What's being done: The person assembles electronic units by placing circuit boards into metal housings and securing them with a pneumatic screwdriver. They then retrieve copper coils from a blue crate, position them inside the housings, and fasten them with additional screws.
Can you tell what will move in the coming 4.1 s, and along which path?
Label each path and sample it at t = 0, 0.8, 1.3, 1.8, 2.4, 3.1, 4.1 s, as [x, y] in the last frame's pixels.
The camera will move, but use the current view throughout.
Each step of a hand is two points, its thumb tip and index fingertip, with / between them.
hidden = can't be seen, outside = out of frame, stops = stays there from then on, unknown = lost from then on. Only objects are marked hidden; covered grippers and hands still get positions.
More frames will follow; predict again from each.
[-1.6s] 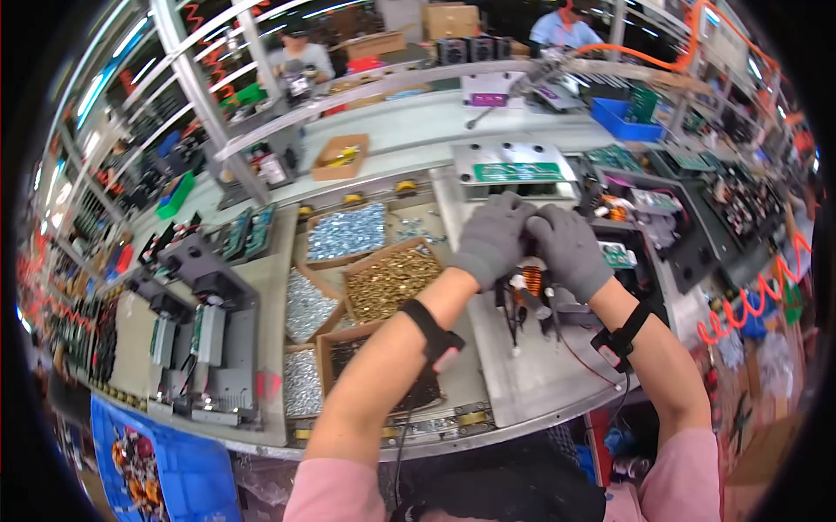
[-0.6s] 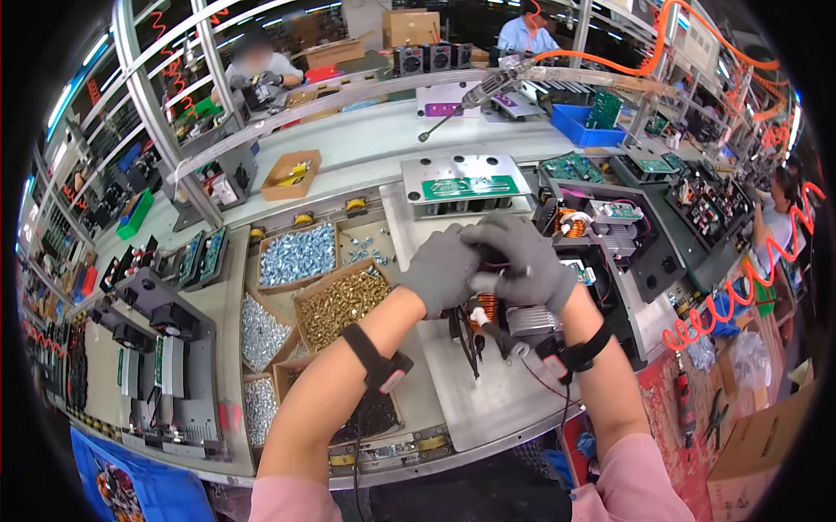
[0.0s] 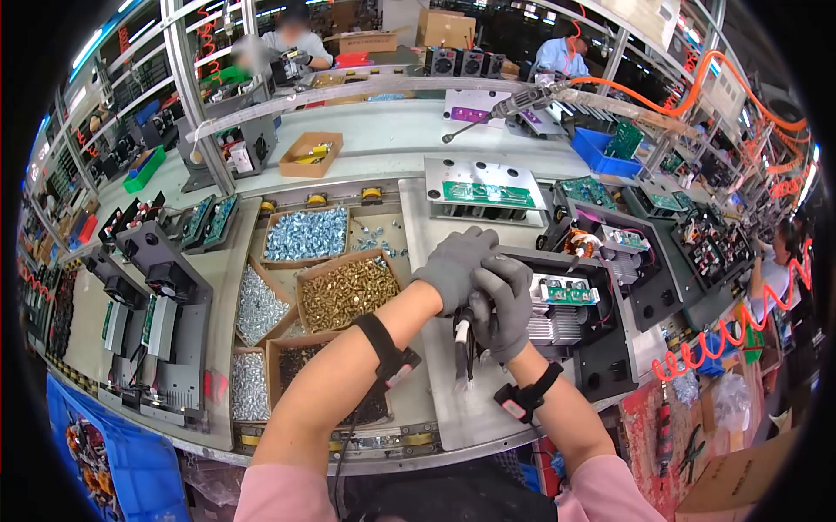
copper coil with thick leads: [478, 313] [491, 315] [483, 329] [457, 324] stops
copper coil with thick leads: [581, 244] [581, 244] [578, 246] [575, 248] [574, 250] [569, 248] [560, 247]
left hand: [486, 276]/[491, 253] [496, 281]/[499, 274] [481, 297]/[491, 271] [572, 185]/[571, 182] [574, 220]/[575, 193] [568, 218]/[573, 188] [566, 212]/[567, 208]
right hand: [474, 295]/[477, 273] [555, 267]/[562, 262] [570, 299]/[583, 243] [603, 229]/[601, 220] [585, 209]/[585, 203] [586, 208]/[584, 198] [579, 238]/[565, 209]

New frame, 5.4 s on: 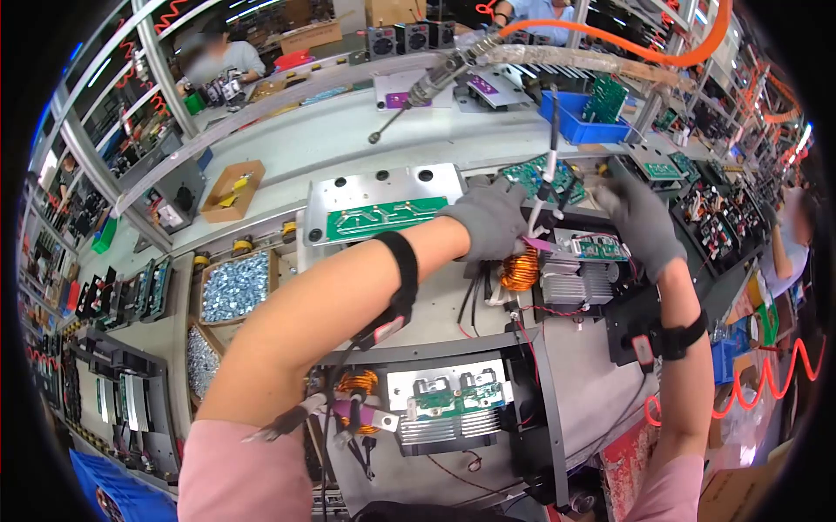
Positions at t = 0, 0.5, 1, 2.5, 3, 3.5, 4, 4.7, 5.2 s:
left hand: [516, 249]/[517, 235] [423, 259]/[421, 216] [413, 204]/[401, 161] [239, 356]/[242, 349] [262, 361]/[268, 344] [297, 313]/[300, 306] [296, 319]/[303, 306] [266, 419]/[283, 438] [345, 489]/[364, 486]
right hand: [594, 206]/[605, 192] [625, 236]/[626, 215] [662, 244]/[658, 225] [609, 383]/[607, 368] [646, 454]/[665, 452] [632, 483]/[664, 464] [639, 478]/[660, 465] unknown

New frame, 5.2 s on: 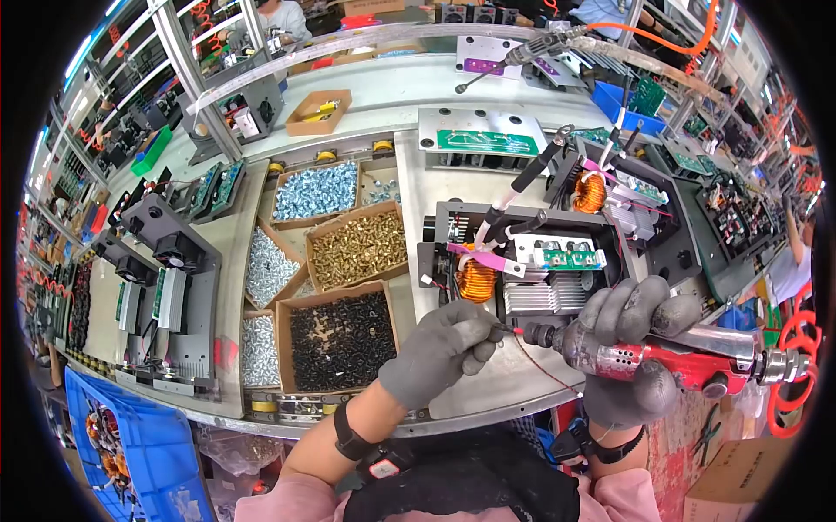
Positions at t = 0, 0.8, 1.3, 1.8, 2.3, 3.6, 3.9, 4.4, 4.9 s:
red pneumatic screwdriver: [666, 361] [648, 330] [641, 270] [623, 178] [596, 149] [779, 278] [780, 275] [717, 160] [688, 128]
copper coil with thick leads: [478, 278] [478, 278] [483, 273] [489, 267] [485, 259] hidden [505, 245] stops
left hand: [488, 319]/[497, 327] [517, 283]/[523, 281] [492, 264]/[493, 258] [497, 231]/[487, 192] [500, 223]/[495, 190] [594, 194]/[593, 226] [669, 204]/[655, 241] [626, 172]/[640, 166] [626, 168]/[621, 166]
right hand: [651, 378]/[667, 316] [591, 323]/[623, 287] [565, 264]/[591, 227] [555, 188]/[567, 156] [540, 158]/[550, 134] [760, 259]/[766, 200] [758, 257]/[769, 224] [689, 147]/[698, 134] [664, 125]/[668, 117]

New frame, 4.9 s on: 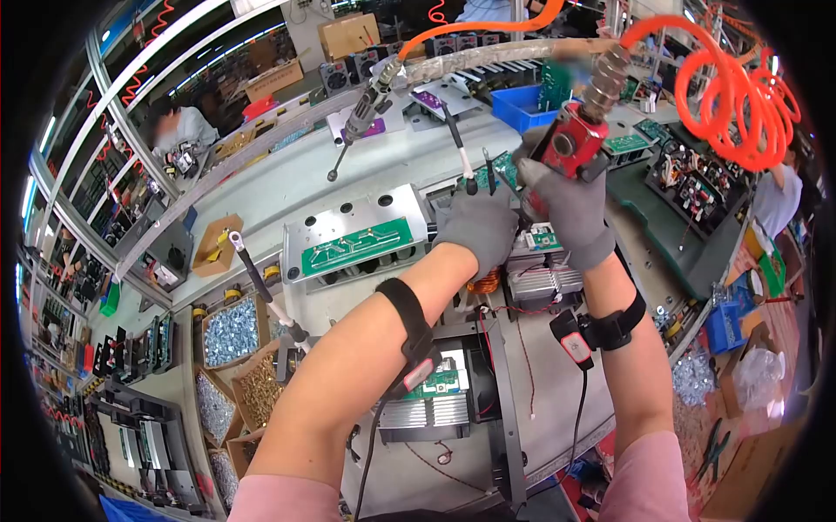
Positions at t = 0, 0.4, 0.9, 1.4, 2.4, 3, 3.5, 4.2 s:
red pneumatic screwdriver: [571, 146] [543, 128] [557, 135] [736, 356] [678, 426] hidden hidden hidden
silver long-shaft pneumatic socket driver: [370, 103] [370, 103] [370, 103] [370, 103] [370, 103] [370, 103] [367, 113] outside
left hand: [502, 234]/[500, 229] [505, 225]/[504, 217] [435, 263]/[424, 215] [310, 383]/[294, 364] [318, 372]/[315, 352] [328, 390]/[320, 367] [330, 392]/[317, 371] [340, 387]/[312, 326]
right hand: [524, 164]/[531, 144] [505, 153]/[511, 144] [521, 153]/[524, 131] [706, 342]/[721, 290] [666, 447]/[688, 434] [348, 234]/[370, 199] [368, 114]/[387, 113] unknown

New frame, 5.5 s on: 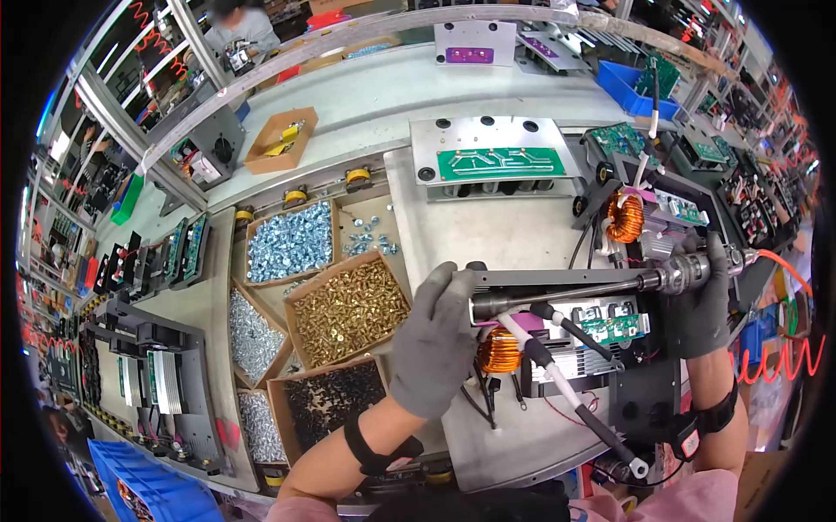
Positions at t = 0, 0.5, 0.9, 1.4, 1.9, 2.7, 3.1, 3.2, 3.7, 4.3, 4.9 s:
silver long-shaft pneumatic socket driver: [682, 274] [685, 283] [706, 290] hidden hidden [725, 191] [715, 197] [715, 197] [714, 201] [754, 183] outside
copper coil with thick leads: [624, 218] [624, 218] [624, 218] [624, 218] [620, 237] [581, 227] stops
left hand: [465, 325]/[471, 276] [469, 327]/[469, 279] [466, 330]/[464, 278] [570, 239]/[539, 182] [662, 226]/[671, 188] [591, 208]/[566, 154] [585, 201]/[566, 161] [583, 200]/[563, 160] [579, 203]/[556, 158] [580, 179]/[555, 129] [230, 246]/[238, 166]
right hand: [715, 238]/[700, 237] [718, 245]/[699, 246] [744, 249]/[727, 237] unknown

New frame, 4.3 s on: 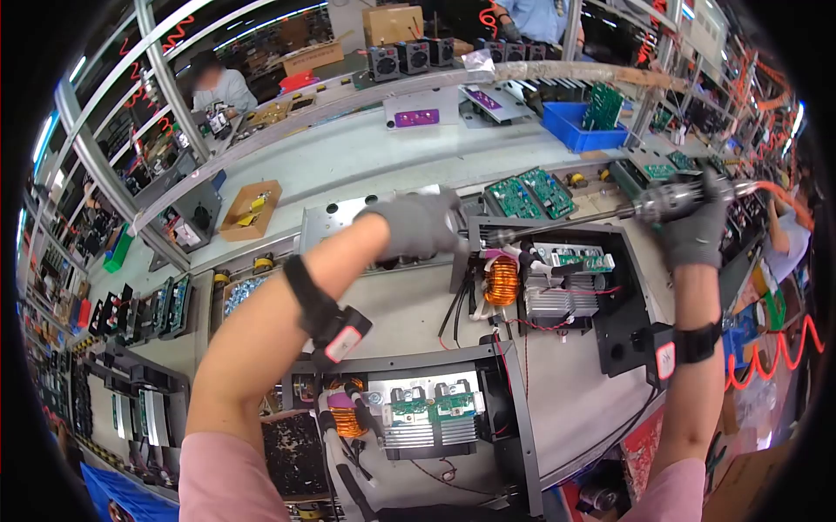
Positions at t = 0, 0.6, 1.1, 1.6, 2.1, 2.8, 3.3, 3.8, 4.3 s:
red pneumatic screwdriver: hidden hidden hidden hidden hidden [681, 443] outside outside outside
silver long-shaft pneumatic socket driver: [673, 202] [355, 19] [401, 79] [405, 96] [398, 115] stops
left hand: [462, 244]/[448, 198] [189, 318]/[192, 267] [197, 336]/[197, 306] [205, 379]/[202, 348] [278, 403]/[280, 390] [288, 375]/[282, 358] [229, 395]/[242, 386] [307, 478]/[334, 494] [321, 493]/[353, 501]
right hand: [706, 168]/[696, 169] [351, 52]/outside [400, 99]/[416, 64] [418, 109]/[443, 76] [359, 47]/outside [675, 458]/[692, 445] unknown

